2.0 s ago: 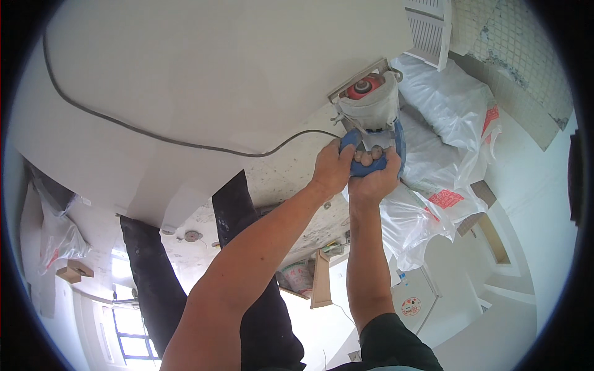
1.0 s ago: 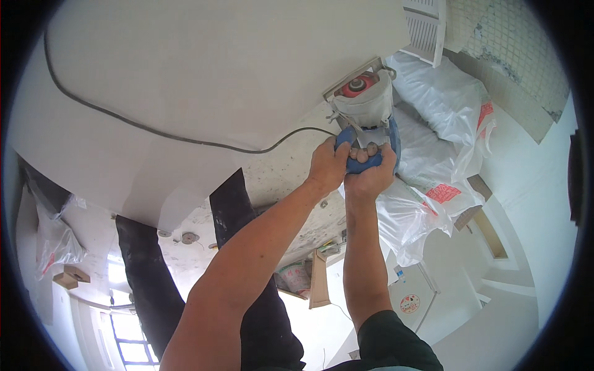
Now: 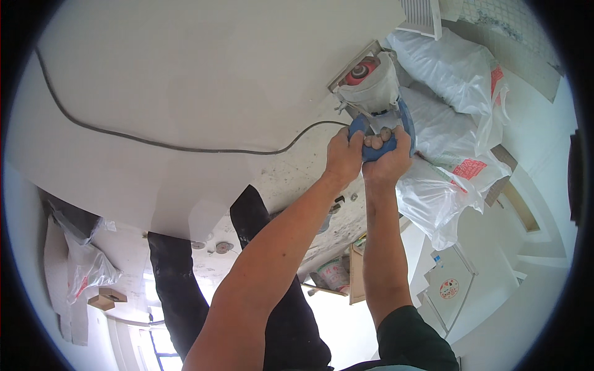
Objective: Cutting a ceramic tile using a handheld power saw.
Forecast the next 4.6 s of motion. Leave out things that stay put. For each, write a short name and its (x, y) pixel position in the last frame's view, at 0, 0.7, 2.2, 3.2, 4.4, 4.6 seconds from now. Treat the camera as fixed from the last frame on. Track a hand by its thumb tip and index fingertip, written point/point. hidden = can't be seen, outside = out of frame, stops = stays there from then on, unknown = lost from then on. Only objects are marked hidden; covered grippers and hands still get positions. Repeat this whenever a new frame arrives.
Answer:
blue and grey handheld power saw: (373, 98) (373, 100) (371, 105) (373, 110) (373, 115) (372, 115)
left hand: (358, 132)/(358, 139) (359, 133)/(359, 140) (358, 138)/(357, 139) (359, 142)/(356, 142) (359, 146)/(356, 146) (359, 147)/(356, 146)
right hand: (399, 128)/(393, 129) (399, 130)/(392, 133) (397, 134)/(392, 135) (396, 139)/(391, 141) (394, 143)/(390, 146) (394, 144)/(390, 146)

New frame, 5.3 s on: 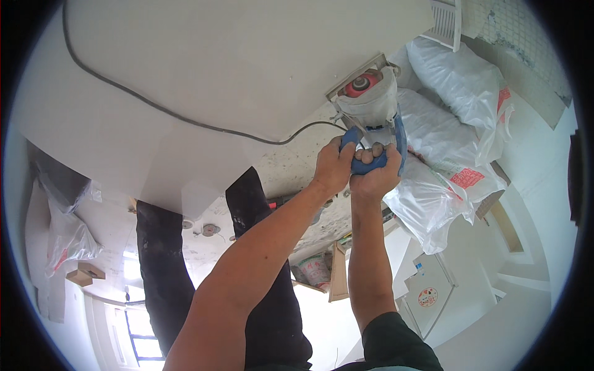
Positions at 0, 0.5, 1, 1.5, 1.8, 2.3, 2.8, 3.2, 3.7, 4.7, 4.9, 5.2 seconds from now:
blue and grey handheld power saw: (370, 110) (369, 112) (368, 114) (368, 116) (368, 118) (367, 121) (367, 123) (366, 125) (368, 127) (367, 133) stops
left hand: (350, 144)/(348, 143) (349, 145)/(347, 145) (349, 148)/(347, 146) (348, 149)/(346, 149) (349, 150)/(347, 150) (348, 151)/(347, 153) (348, 154)/(347, 153) (348, 155)/(347, 155) (349, 157)/(347, 155) (348, 163)/(347, 164) stops
right hand: (390, 146)/(385, 147) (389, 148)/(383, 148) (388, 150)/(383, 149) (387, 151)/(381, 153) (387, 153)/(382, 154) (387, 155)/(380, 156) (386, 157)/(381, 158) (386, 158)/(380, 159) (387, 160)/(381, 161) (384, 165)/(378, 167) stops

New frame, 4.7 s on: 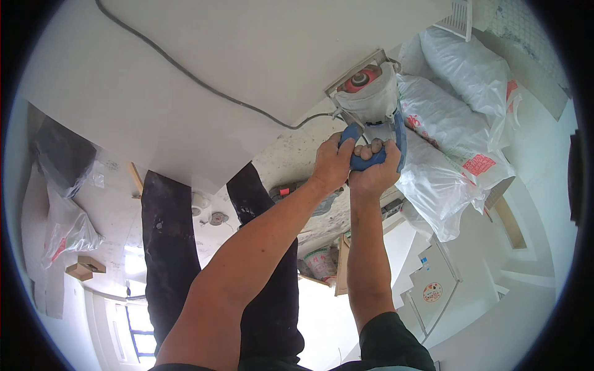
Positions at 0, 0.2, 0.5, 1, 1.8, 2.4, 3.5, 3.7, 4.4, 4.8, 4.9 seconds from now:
blue and grey handheld power saw: (369, 107) (369, 107) (369, 110) (372, 112) (372, 114) (374, 118) (376, 123) (375, 124) (373, 125) stops
left hand: (349, 140)/(349, 142) (349, 141)/(349, 142) (349, 142)/(348, 143) (350, 145)/(349, 145) (352, 146)/(351, 145) (354, 148)/(353, 150) (356, 153)/(356, 153) (356, 155)/(355, 155) stops
right hand: (389, 142)/(383, 144) (389, 143)/(383, 144) (389, 145)/(383, 147) (390, 148)/(383, 150) (391, 149)/(385, 149) (393, 152)/(386, 155) (393, 157)/(387, 159) (394, 157)/(387, 159) (391, 158)/(386, 160) stops

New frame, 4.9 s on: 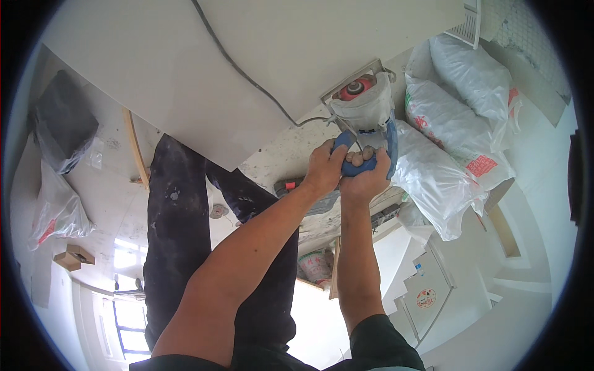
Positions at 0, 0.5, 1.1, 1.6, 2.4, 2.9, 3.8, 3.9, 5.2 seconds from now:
blue and grey handheld power saw: (364, 116) (361, 119) (359, 122) (358, 126) (356, 131) (356, 131) (358, 139) (359, 139) (362, 168)
black power cord: (240, 71) (240, 71) (240, 71) (240, 71) (240, 71) (240, 71) (240, 71) (240, 71) (250, 100)
left hand: (343, 146)/(342, 148) (340, 150)/(341, 152) (337, 153)/(338, 157) (336, 157)/(338, 158) (335, 162)/(337, 165) (335, 159)/(335, 161) (336, 168)/(335, 170) (336, 169)/(335, 170) (257, 144)/(270, 137)
right hand: (381, 150)/(374, 151) (378, 154)/(371, 155) (375, 158)/(368, 158) (373, 161)/(366, 161) (371, 167)/(364, 167) (373, 165)/(365, 167) (373, 175)/(367, 176) (373, 175)/(367, 176) (379, 203)/(370, 207)

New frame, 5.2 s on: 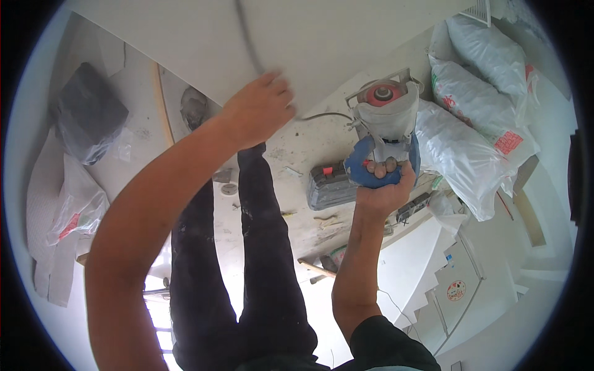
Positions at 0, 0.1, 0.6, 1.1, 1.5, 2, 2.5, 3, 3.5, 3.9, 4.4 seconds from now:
blue and grey handheld power saw: (384, 127) (384, 132) (365, 134) (371, 123) (378, 117) (377, 111) (378, 110) (374, 113) (373, 116) (369, 118) (365, 121)
black power cord: (254, 58) (220, 78) (160, 76) stops
left hand: (273, 113)/(285, 105) (243, 143)/(249, 140) (317, 179)/(311, 158) (354, 144)/(351, 152) (360, 141)/(360, 148) (360, 134)/(360, 147) (362, 136)/(361, 147) (359, 141)/(360, 149) (357, 144)/(357, 149) (354, 145)/(354, 153) (350, 148)/(350, 154)
right hand: (407, 164)/(398, 168) (406, 169)/(398, 173) (384, 173)/(375, 171) (390, 160)/(380, 159) (397, 150)/(389, 150) (399, 143)/(392, 141) (401, 145)/(392, 147) (396, 149)/(389, 149) (394, 151)/(387, 153) (391, 154)/(383, 156) (386, 157)/(377, 161)

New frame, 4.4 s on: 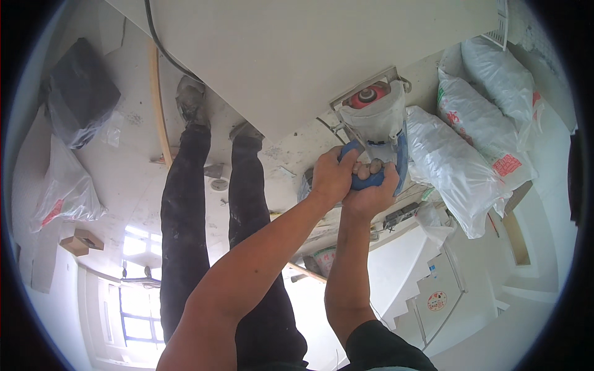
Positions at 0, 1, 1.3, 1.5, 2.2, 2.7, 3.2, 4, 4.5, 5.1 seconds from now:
blue and grey handheld power saw: (372, 126) (364, 130) (361, 132) (359, 132) (352, 136) (349, 138) (345, 140) (338, 143) (333, 146) (327, 149)
left hand: (353, 152)/(352, 158) (344, 156)/(343, 160) (341, 158)/(340, 163) (339, 159)/(339, 164) (332, 163)/(333, 166) (328, 166)/(329, 171) (324, 166)/(325, 171) (318, 169)/(320, 175) (313, 172)/(316, 177) (307, 175)/(308, 182)
right hand: (391, 165)/(381, 168) (382, 170)/(370, 176) (379, 172)/(368, 179) (376, 173)/(366, 180) (369, 178)/(358, 183) (364, 181)/(352, 185) (359, 183)/(348, 185) (352, 186)/(341, 189) (346, 189)/(334, 192) (338, 192)/(326, 196)

